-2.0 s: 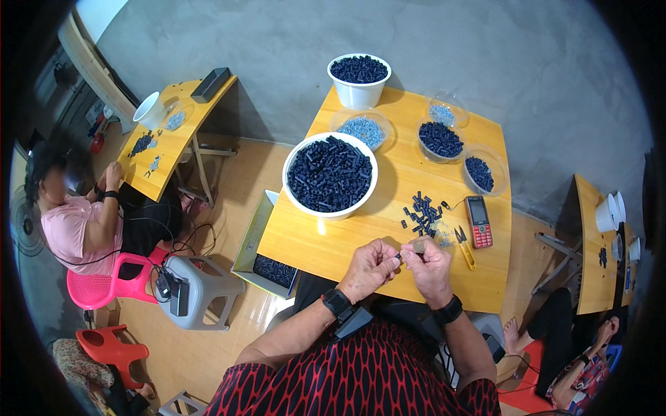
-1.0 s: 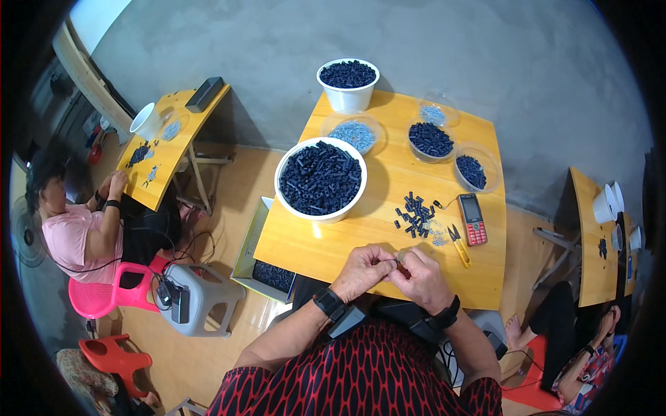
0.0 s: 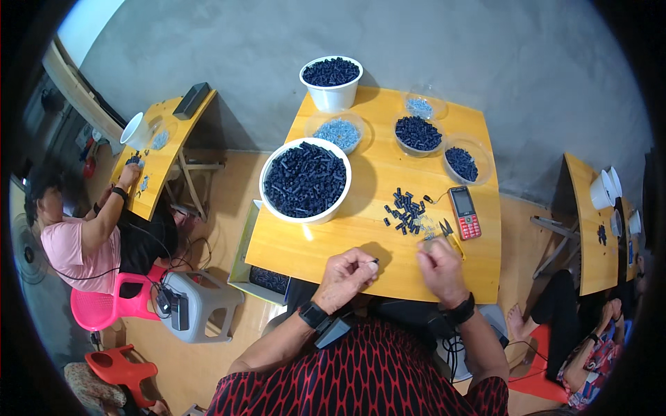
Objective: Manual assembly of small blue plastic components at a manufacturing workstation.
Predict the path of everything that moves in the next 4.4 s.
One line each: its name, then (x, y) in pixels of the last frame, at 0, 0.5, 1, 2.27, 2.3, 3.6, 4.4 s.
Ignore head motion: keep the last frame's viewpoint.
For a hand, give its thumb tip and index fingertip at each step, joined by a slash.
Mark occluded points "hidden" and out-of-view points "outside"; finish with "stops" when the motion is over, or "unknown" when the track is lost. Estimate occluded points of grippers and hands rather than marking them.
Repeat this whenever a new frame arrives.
small dark blue plastic piece: hidden hidden hidden (400, 239) (400, 241) (386, 248) (384, 249)
left hand: (372, 265)/(372, 267) (236, 260)/(239, 267) (248, 261)/(239, 258) (399, 243)/(397, 238) (400, 243)/(397, 239) (383, 249)/(385, 250) (381, 249)/(385, 248)
right hand: (419, 256)/(423, 253) (430, 250)/(433, 251) (427, 264)/(430, 262) (427, 250)/(425, 247) (426, 246)/(423, 243) (395, 252)/(395, 250) (416, 217)/(418, 216)

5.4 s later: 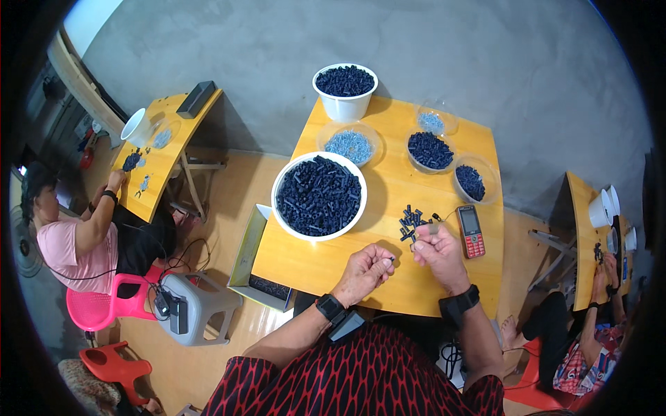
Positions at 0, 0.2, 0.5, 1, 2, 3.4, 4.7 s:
left hand: (390, 260)/(391, 260) (389, 259)/(391, 259) (388, 259)/(391, 259) (388, 260)/(391, 261) (390, 262)/(391, 262) (384, 271)/(385, 273) (319, 273)/(314, 265)
right hand: (418, 243)/(418, 239) (407, 251)/(404, 247) (403, 254)/(400, 249) (401, 257)/(398, 254) (398, 264)/(396, 260) (409, 266)/(414, 260) (388, 282)/(389, 279)

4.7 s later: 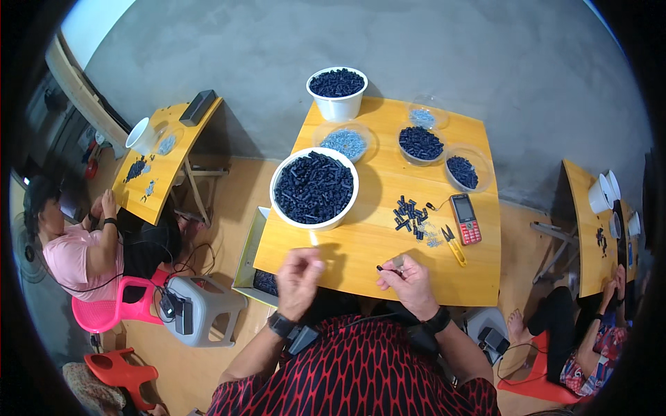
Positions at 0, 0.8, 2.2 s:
small dark blue plastic piece: (380, 268) (386, 255) (385, 253)
left hand: (318, 263)/(313, 255) (385, 256)/(384, 255) (383, 256)/(384, 254)
right hand: (386, 271)/(387, 267) (423, 245)/(425, 245) (392, 253)/(392, 250)

